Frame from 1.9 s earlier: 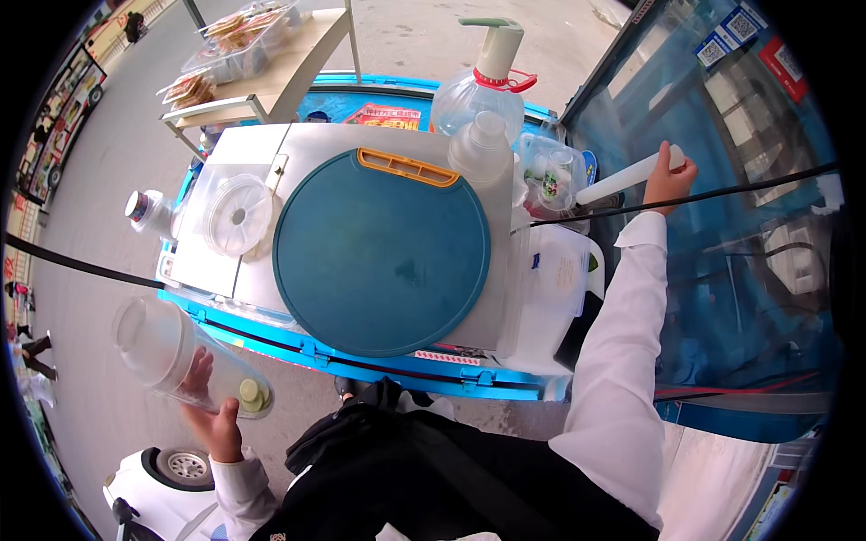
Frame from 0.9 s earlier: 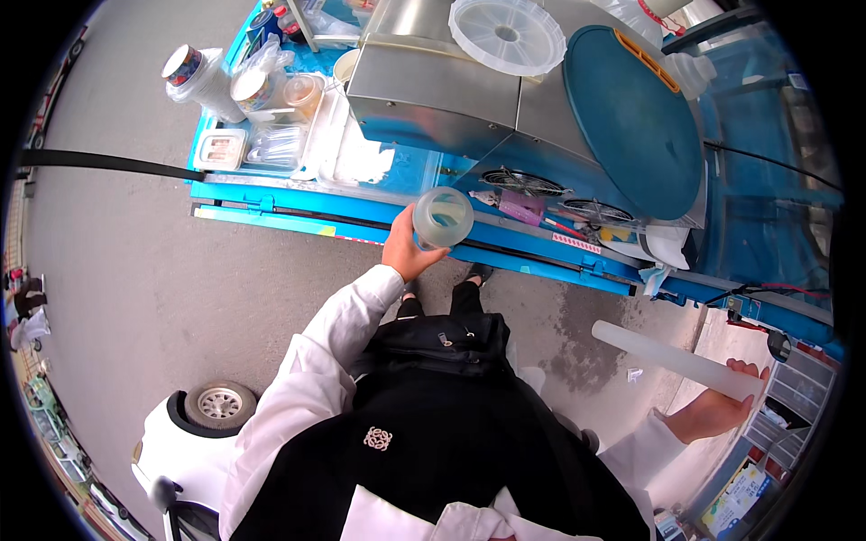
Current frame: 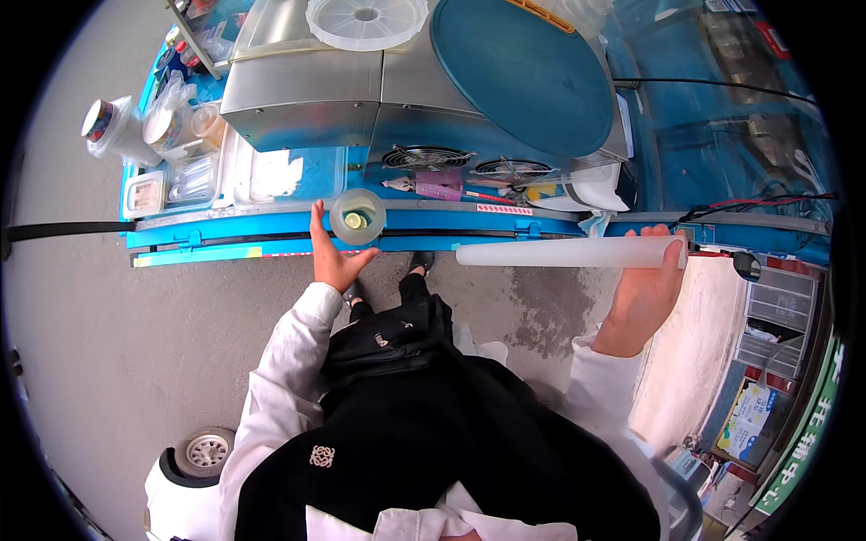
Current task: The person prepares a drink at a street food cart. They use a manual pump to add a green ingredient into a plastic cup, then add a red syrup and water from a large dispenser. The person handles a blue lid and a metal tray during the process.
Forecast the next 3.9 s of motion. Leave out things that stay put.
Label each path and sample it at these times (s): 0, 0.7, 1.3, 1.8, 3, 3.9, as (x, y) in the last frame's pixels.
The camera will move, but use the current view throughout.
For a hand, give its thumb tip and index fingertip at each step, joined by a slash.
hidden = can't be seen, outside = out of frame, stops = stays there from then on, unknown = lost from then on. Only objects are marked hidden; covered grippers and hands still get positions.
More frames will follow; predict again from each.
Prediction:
clear shaker cup with lime slices: (356, 219) (342, 230) stops
translucent domed shaker lid: (357, 215) (367, 212) (376, 208) stops
long white plastic muddler: (571, 253) (452, 209) (371, 208) (362, 214) (359, 216) (354, 221)
left hand: (379, 251)/(315, 203) (396, 220)/(351, 190) (402, 221)/(356, 188) (401, 228)/(355, 192) stops
right hand: (685, 245)/(678, 228) (704, 235)/(643, 205) (401, 162)/(391, 173) (394, 172)/(381, 189) (414, 160)/(380, 190) (395, 167)/(375, 194)

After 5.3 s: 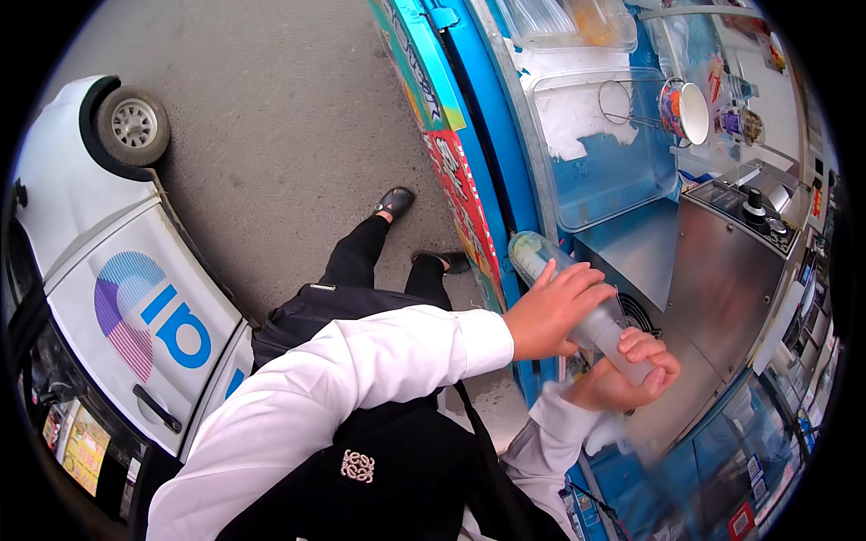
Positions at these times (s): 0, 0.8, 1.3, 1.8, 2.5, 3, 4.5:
clear shaker cup with lime slices: (545, 266) (545, 267) (544, 264) (542, 265) (545, 269) (571, 293) (562, 293)
translucent domed shaker lid: (593, 316) (592, 319) (592, 314) (591, 317) (592, 321) (578, 296) (575, 306)
long white plastic muddler: (602, 330) (607, 342) (627, 359) (616, 348) (608, 343) (633, 354) (622, 369)
left hand: (571, 342)/(611, 290) (570, 346)/(610, 294) (571, 349)/(610, 296) (571, 339)/(610, 286) (568, 344)/(609, 293) (560, 327)/(597, 269) (555, 325)/(598, 277)
right hand: (663, 368)/(655, 355) (662, 395)/(657, 376) (684, 429)/(678, 409) (674, 402)/(673, 380) (656, 385)/(650, 366) (630, 350)/(628, 344) (641, 370)/(629, 362)

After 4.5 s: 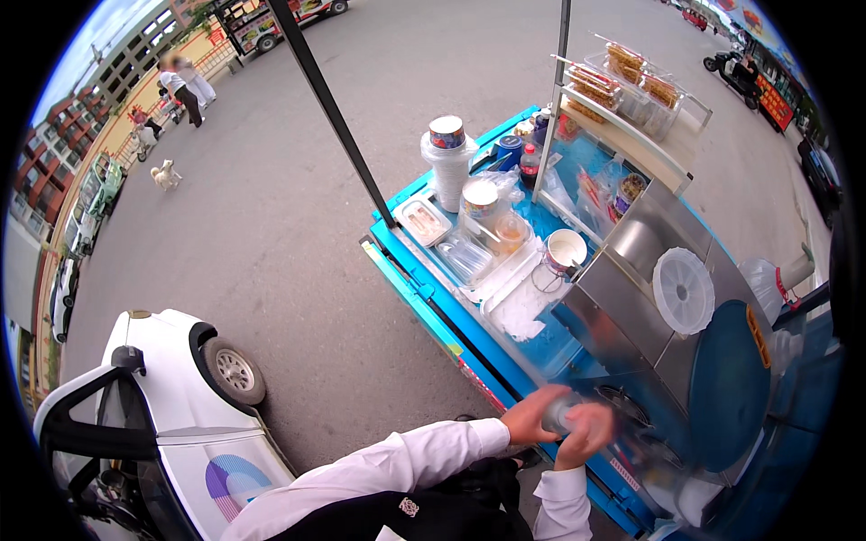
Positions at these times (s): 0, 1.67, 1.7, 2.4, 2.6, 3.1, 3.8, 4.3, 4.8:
right hand: (589, 411)/(586, 414) (604, 408)/(598, 407) (598, 404)/(594, 403) (599, 401)/(591, 405) (600, 408)/(592, 409) (609, 421)/(598, 417) (606, 407)/(595, 404) (584, 405)/(592, 409) (569, 402)/(579, 408)

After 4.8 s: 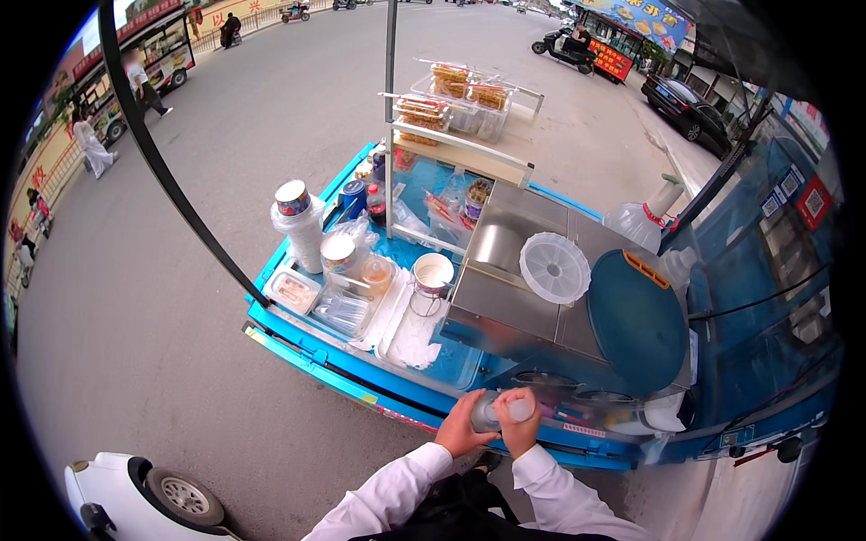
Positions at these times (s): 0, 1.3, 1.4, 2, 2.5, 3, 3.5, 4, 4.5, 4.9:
clear shaker cup with lime slices: (479, 413) (476, 429) (466, 437) (455, 428) (459, 426) (479, 427) (480, 427) (492, 426) (498, 426) (479, 426)
translucent domed shaker lid: (490, 411) (496, 431) (494, 441) (504, 435) (512, 430) (527, 435) (534, 440) (512, 425) (518, 426) (531, 439)
long white plastic muddler: (507, 410) (617, 452) (619, 466) (626, 464) (629, 462) (625, 460) (588, 455) (625, 444) (634, 448) (622, 463)
left hand: (498, 434)/(484, 390) (487, 453)/(494, 409) (483, 457)/(497, 417) (482, 450)/(505, 411) (490, 446)/(515, 406) (504, 452)/(531, 412) (514, 454)/(538, 414) (495, 447)/(512, 399) (500, 450)/(517, 401) (509, 453)/(538, 413)
right hand: (496, 403)/(508, 403) (679, 425)/(674, 433) (680, 434)/(675, 441) (728, 470)/(717, 477) (736, 467)/(724, 477) (721, 453)/(710, 464) (684, 436)/(675, 444) (747, 444)/(736, 455) (755, 460)/(743, 468) (727, 461)/(715, 468)

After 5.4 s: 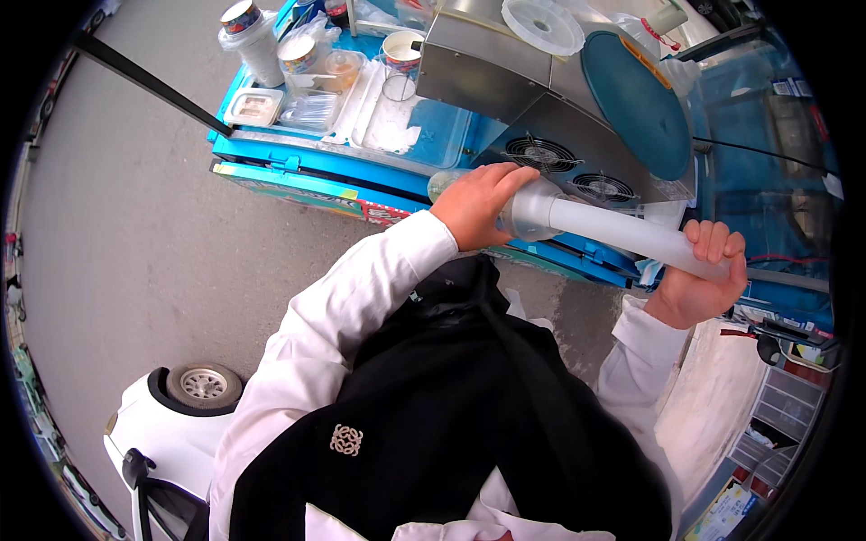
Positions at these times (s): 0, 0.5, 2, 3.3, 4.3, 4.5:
clear shaker cup with lime slices: (470, 195) (445, 185) (470, 191) (551, 204) (600, 189) (606, 198)
translucent domed shaker lid: (532, 208) (503, 186) (480, 184) (531, 197) (611, 184) (617, 193)
long white plastic muddler: (622, 231) (646, 227) (732, 323) (702, 145) stops
left hand: (511, 228)/(532, 166) (483, 210)/(497, 151) (477, 222)/(465, 150) (565, 230)/(499, 173) (601, 222)/(596, 146) (600, 229)/(607, 150)
right hand: (737, 258)/(727, 259) (772, 298)/(760, 299) (780, 416)/(772, 411) (722, 131)/(722, 137) (737, 196)/(726, 207) (640, 236)/(663, 163)

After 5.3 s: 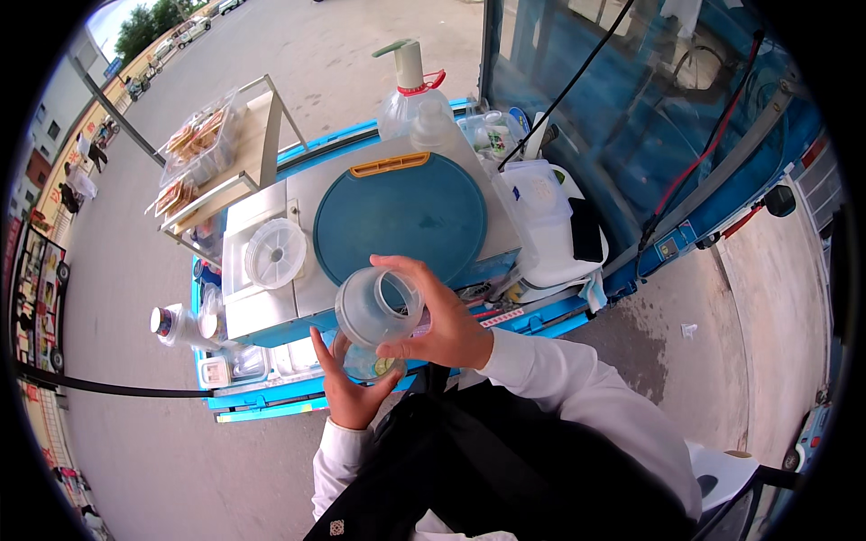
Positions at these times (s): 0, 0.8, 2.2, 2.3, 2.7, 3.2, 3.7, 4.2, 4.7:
clear shaker cup with lime slices: (368, 349) (322, 366) (304, 271) (304, 266) (302, 271) (310, 262) (313, 256) (413, 14) (482, 72)
translucent domed shaker lid: (379, 304) (435, 197) (435, 197) (435, 197) (435, 197) (435, 197) (435, 197) (435, 197) hidden
clear plastic cup with green print: (492, 135) (492, 135) (534, 87) (556, 115) (567, 155) stops
left hand: (401, 370)/(312, 327) (343, 380)/(254, 349) (327, 280)/(178, 289) (324, 273)/(180, 280) (317, 278)/(188, 280) (330, 270)/(188, 267) (337, 261)/(192, 260) outside (497, 86)/(461, 55)
right hand: (382, 353)/(386, 263) (546, 247)/(559, 255) (542, 75)/(544, 57) (560, 96)/(563, 77) (576, 147)/(576, 127) (567, 150)/(570, 128) (569, 140)/(575, 124) (553, 88)/(558, 97) (506, 128)/(508, 123)

